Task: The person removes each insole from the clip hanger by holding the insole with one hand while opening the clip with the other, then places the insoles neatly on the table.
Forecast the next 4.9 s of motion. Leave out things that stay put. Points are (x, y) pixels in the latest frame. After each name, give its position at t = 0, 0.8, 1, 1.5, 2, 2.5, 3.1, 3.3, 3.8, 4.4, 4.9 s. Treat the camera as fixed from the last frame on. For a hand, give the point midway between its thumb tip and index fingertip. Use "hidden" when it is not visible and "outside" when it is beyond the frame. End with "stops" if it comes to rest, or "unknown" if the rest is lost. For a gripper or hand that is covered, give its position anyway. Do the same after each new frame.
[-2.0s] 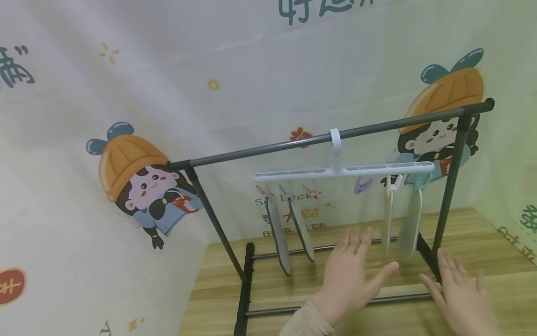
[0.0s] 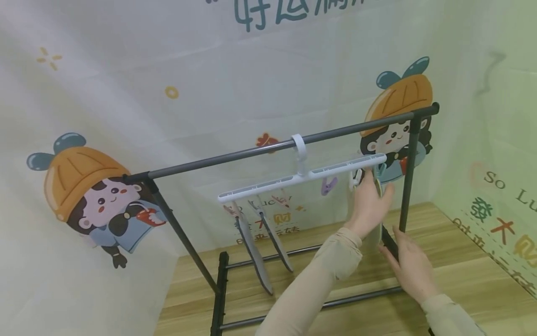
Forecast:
cream insole with blue-green edge: (373, 238) (373, 238) (384, 237) (387, 238) (391, 237) (400, 241) (413, 246) (416, 248) (419, 248) (427, 253) (432, 253)
left hand: (367, 170) (378, 185) (380, 188) (378, 190) (376, 189) (376, 188) (380, 187) (381, 186) (384, 189) (376, 198) (361, 200)
right hand: (372, 230) (368, 233) (367, 231) (374, 233) (379, 238) (387, 250) (402, 253) (405, 253) (409, 254) (417, 263) (423, 270)

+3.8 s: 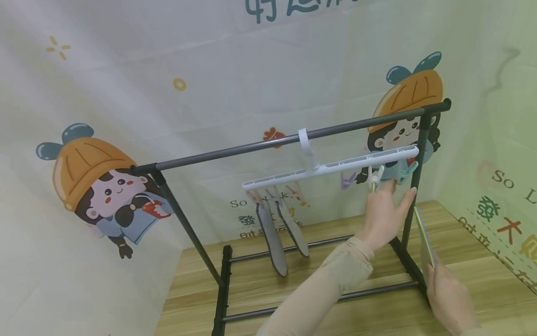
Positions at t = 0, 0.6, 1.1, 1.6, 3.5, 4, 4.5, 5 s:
cream insole with blue-green edge: (427, 245) (434, 250) (439, 251) (447, 257) hidden hidden hidden (468, 303)
left hand: (392, 187) (383, 194) (369, 196) (353, 196) (333, 199) (332, 200) (338, 200) (346, 195)
right hand: (414, 252) (422, 260) (428, 268) (440, 270) unknown

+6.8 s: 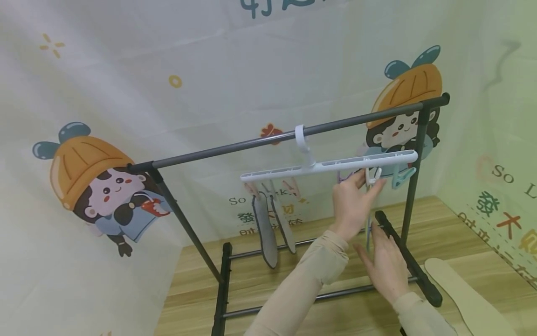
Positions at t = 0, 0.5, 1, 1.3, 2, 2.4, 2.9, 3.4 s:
cream insole with blue-green edge: (368, 227) (371, 226) (373, 225) (376, 226) (381, 232) (387, 237) (397, 242) (416, 245)
right hand: (351, 229) (353, 227) (359, 227) (363, 229) (370, 237) (377, 246) (391, 255) (409, 260)

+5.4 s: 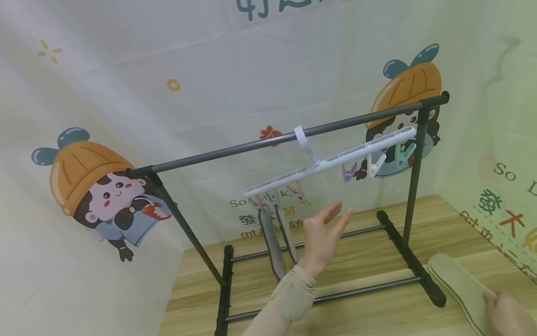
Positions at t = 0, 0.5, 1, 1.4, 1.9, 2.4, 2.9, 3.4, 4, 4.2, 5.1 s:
left hand: (335, 203) (333, 204) (330, 207) (321, 214) (302, 219) (283, 218) (270, 211) (271, 203) (273, 194) stops

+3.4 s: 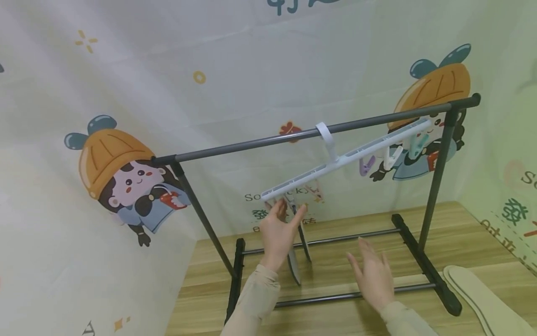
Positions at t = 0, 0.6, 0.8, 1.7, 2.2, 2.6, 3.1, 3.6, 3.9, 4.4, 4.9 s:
gray insole with dark backing: (304, 237) (304, 237) (304, 237) (311, 230) (309, 226) (308, 223) (310, 223) (322, 231) (330, 235) (339, 238) (364, 240)
left hand: (287, 199) (289, 190) (289, 188) (290, 191) (290, 193) (290, 193) (291, 196) (289, 192) (289, 195) (284, 193) (282, 198)
right hand: (341, 241) (331, 238) (326, 238) (307, 232) (302, 229) (306, 229) (309, 230) (317, 238) (325, 239) (334, 241) (358, 243)

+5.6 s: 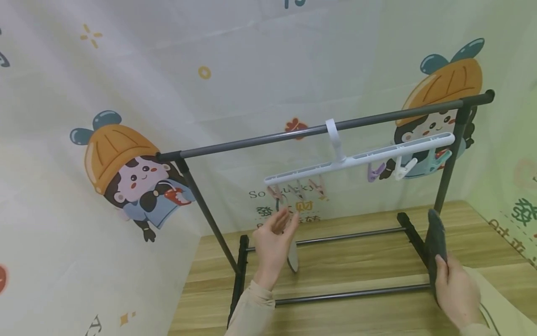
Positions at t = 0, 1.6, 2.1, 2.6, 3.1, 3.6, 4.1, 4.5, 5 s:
gray insole with dark backing: (435, 248) hidden (483, 299) stops
left hand: (284, 209) (273, 215) (274, 216) (273, 215) (269, 199) (270, 183) (282, 170) (283, 172) (280, 178)

